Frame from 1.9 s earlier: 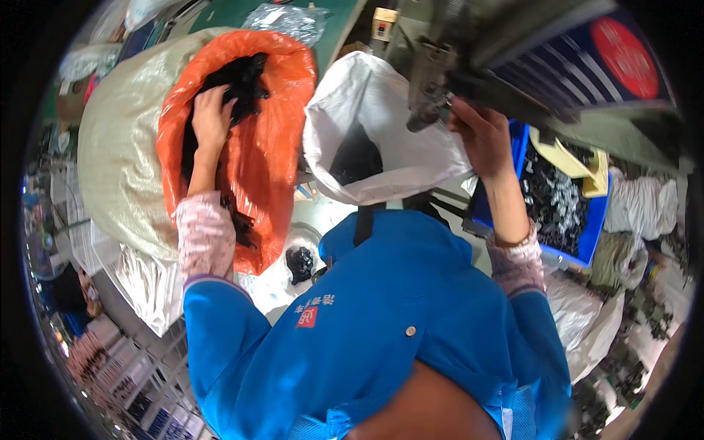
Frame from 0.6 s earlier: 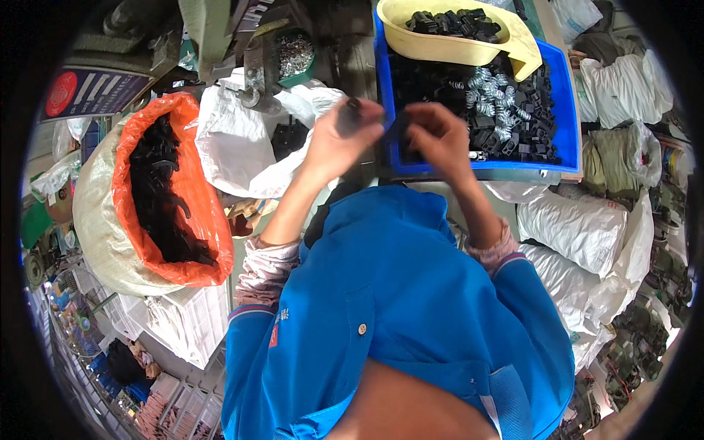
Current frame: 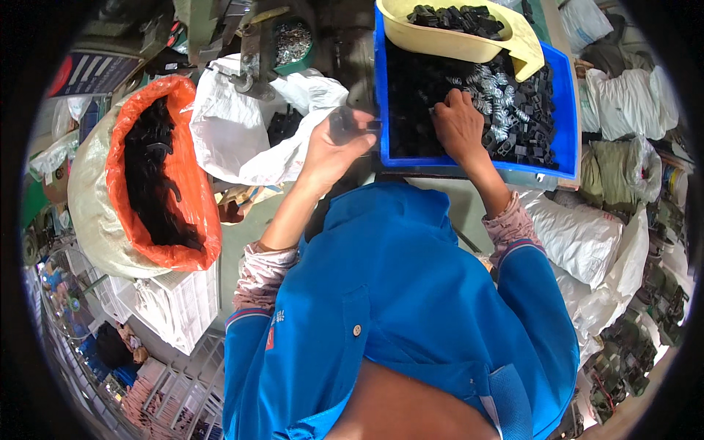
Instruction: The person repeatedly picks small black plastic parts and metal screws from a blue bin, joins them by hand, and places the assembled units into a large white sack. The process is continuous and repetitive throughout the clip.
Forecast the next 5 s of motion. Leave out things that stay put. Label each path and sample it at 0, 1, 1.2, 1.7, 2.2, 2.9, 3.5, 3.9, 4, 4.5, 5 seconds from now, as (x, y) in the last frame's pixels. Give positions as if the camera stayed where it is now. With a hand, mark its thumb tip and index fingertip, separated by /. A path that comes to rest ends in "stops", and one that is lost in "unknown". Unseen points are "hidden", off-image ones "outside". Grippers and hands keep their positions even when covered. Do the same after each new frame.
bunch of curved black plastic hooks: (345, 126) (351, 111) (340, 103) (368, 42) (363, 25) (357, 32) (357, 34) (356, 24) stops
yellow plastic scoop of black parts: (456, 27) (456, 27) (456, 27) (461, 25) outside (449, 6) (442, 8) outside outside outside outside
left hand: (368, 140)/(367, 121) (374, 103)/(374, 96) (359, 82)/(358, 80) (393, 16)/(384, 26) outside/(387, 5) (374, 8)/(373, 11) (371, 9)/(371, 11) outside/(372, 2) outside/(369, 3) outside/(368, 5) (369, 4)/(369, 8)
right hand: (439, 113)/(441, 108) (417, 106)/(415, 102) (432, 102)/(430, 95) (495, 105)/(500, 93) (485, 94)/(498, 70) (397, 58)/(401, 38) (412, 125)/(412, 98) (423, 42)/(435, 23) (413, 46)/(424, 26) (387, 46)/(394, 26) (379, 47)/(385, 36)

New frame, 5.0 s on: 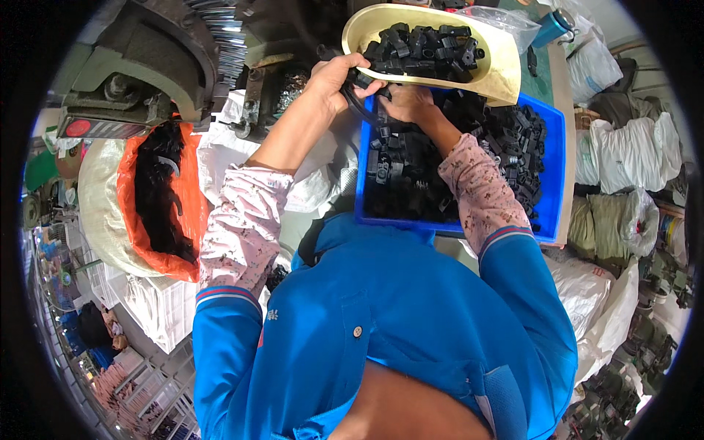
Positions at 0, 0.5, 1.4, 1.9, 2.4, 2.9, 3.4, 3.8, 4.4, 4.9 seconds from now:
bunch of curved black plastic hooks: (351, 85) (361, 102) (425, 114) (532, 251) outside (294, 97) (363, 99) (325, 122) (313, 163) (328, 170)
yellow plastic scoop of black parts: (430, 52) (440, 79) (452, 110) (421, 107) (429, 98) (430, 86) (412, 80) (406, 87) stops
small black plastic clip piece: hidden hidden hidden hidden hidden hidden (478, 112) (476, 133) (335, 148) (352, 158)
left hand: (367, 61)/(368, 63) (380, 83)/(380, 84) (426, 165)/(431, 133) (429, 431)/(464, 419) outside/(444, 438) (332, 115)/(337, 100) (386, 105)/(373, 97) (348, 113)/(347, 101) (333, 150)/(336, 127) (350, 162)/(348, 142)
right hand: (379, 98)/(387, 87) (377, 132)/(385, 120) (397, 151)/(387, 136) (437, 122)/(435, 97) (433, 123)/(423, 116) (452, 126)/(454, 123) (460, 109)/(465, 99) (482, 116)/(468, 108) (420, 124)/(419, 111) (431, 128)/(438, 109)

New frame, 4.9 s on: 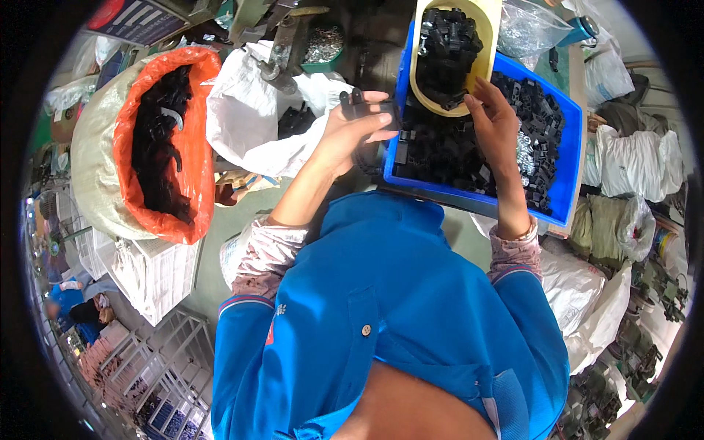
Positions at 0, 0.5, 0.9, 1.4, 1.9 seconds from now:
bunch of curved black plastic hooks: (361, 124) (355, 132) (359, 150) (372, 150) (375, 145)
small black plastic clip piece: (388, 114) (387, 122) (480, 147) hidden hidden
left hand: (387, 117)/(384, 98) (385, 131)/(380, 113) (384, 143)/(386, 125) (393, 140)/(392, 132) (398, 134)/(395, 125)
right hand: (469, 97)/(476, 82) (390, 141)/(390, 117) (481, 160)/(483, 149) (514, 130)/(511, 123) (497, 126)/(493, 118)

